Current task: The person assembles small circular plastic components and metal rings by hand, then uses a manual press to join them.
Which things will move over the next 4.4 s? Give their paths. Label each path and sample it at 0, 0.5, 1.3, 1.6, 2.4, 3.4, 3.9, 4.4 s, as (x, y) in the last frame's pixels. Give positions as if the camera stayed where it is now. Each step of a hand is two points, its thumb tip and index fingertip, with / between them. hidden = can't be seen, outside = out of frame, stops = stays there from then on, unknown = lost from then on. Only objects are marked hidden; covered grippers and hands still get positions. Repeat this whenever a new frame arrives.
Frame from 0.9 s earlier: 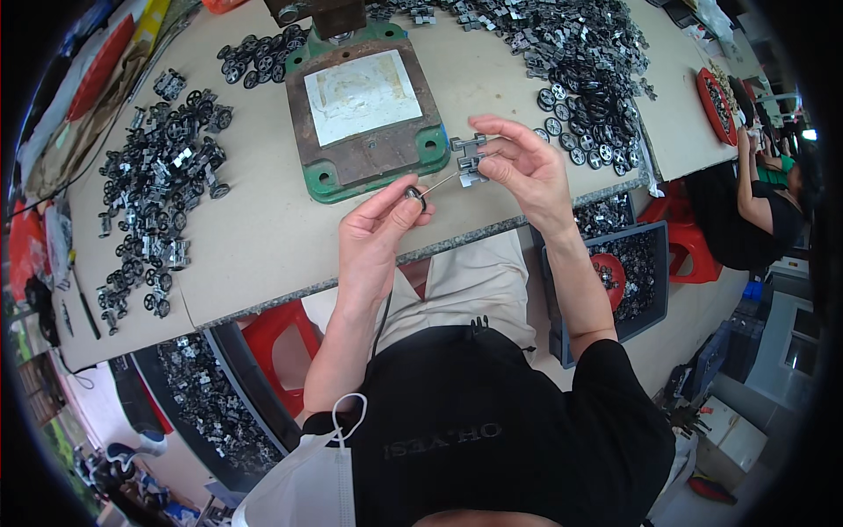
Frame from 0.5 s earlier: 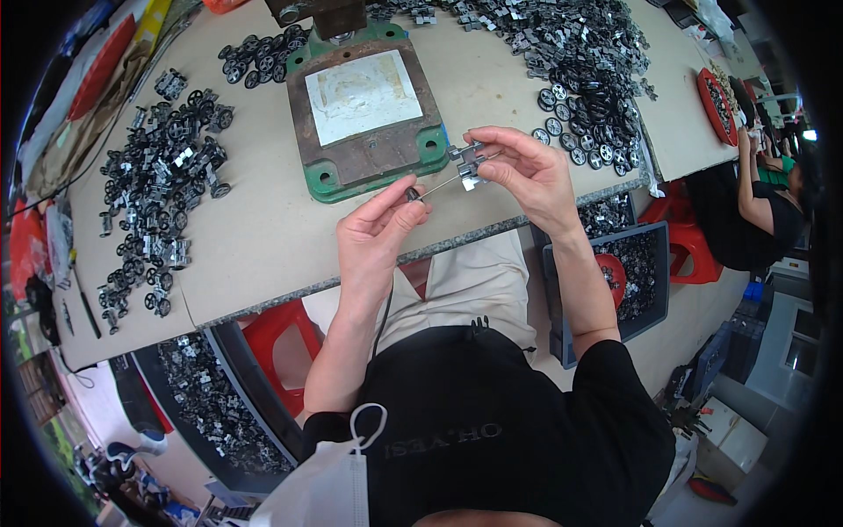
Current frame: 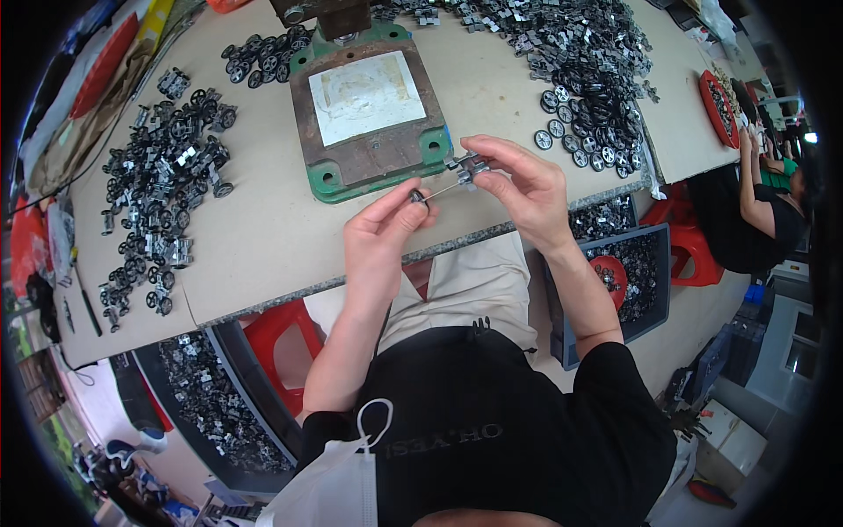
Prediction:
black wheel with metal axle: (420, 199) (428, 197) (429, 206) (437, 211) (437, 217) (357, 89) (361, 81) (365, 99)
gray metal chassis piece: (470, 169) (438, 182) (446, 198) (450, 202) (454, 206) (344, 79) (348, 73) (353, 90)
black spoked wheel: (543, 138) (543, 138) (534, 154) (495, 186) (484, 197) (350, 63) (352, 59) (357, 77)
left hand: (419, 208)/(414, 181) (422, 204)/(425, 181) (423, 209)/(433, 192) (429, 215)/(438, 192) (445, 229)/(434, 196) (349, 88)/(339, 75) (349, 83)/(335, 69) (352, 97)/(341, 82)
right hand: (479, 177)/(471, 142) (465, 186)/(457, 159) (535, 167)/(528, 138) (500, 203)/(487, 163) (486, 213)/(476, 179) (465, 176)/(461, 141) (553, 44)/(542, 18) unknown

